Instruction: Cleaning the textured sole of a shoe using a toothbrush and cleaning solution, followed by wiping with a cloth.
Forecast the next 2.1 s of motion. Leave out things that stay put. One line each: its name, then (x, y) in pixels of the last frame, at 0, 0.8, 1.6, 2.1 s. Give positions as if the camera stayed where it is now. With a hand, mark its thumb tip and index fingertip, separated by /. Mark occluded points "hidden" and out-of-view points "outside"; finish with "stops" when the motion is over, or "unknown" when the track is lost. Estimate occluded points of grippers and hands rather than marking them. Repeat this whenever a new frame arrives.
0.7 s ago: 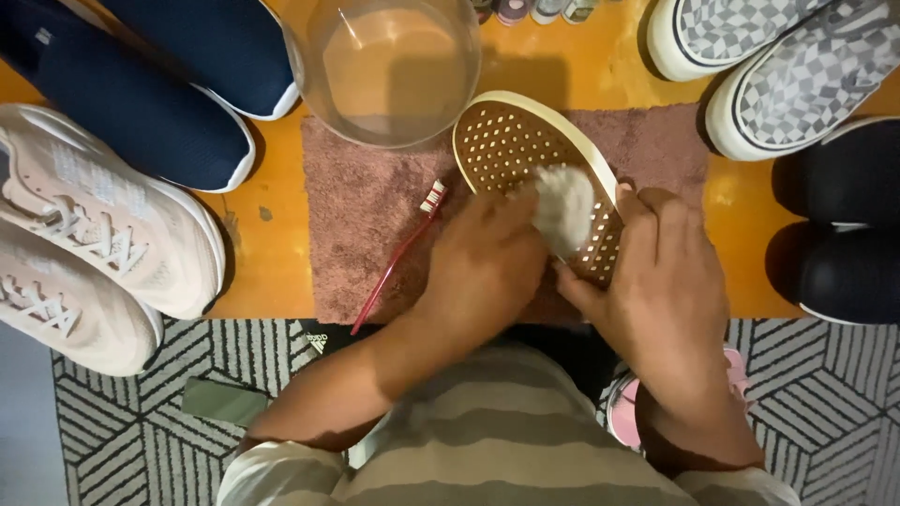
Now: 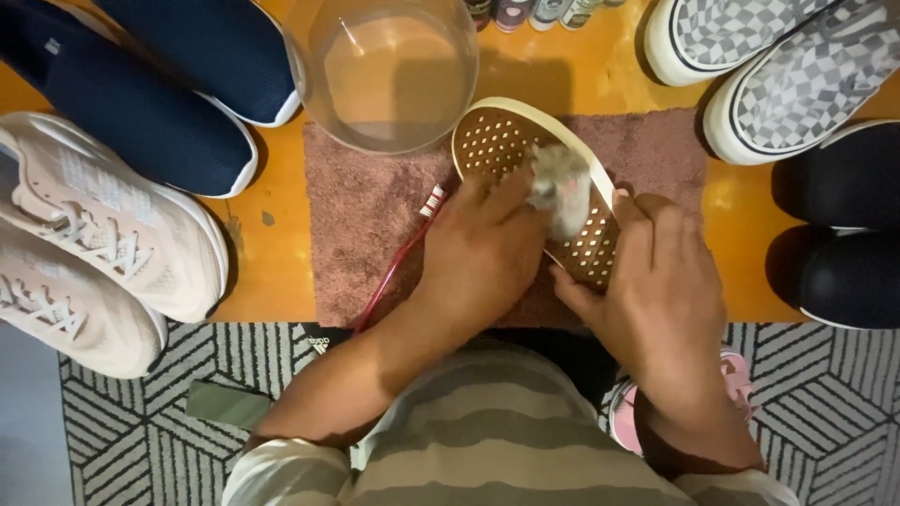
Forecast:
crumpled off-white cloth: (561, 190) (557, 239) (286, 270) (284, 220)
left hand: (522, 206)/(538, 226) (535, 271)/(538, 265) (241, 283)/(252, 259) (317, 266)/(294, 228)
right hand: (560, 257)/(626, 201) (560, 266)/(628, 221) stops

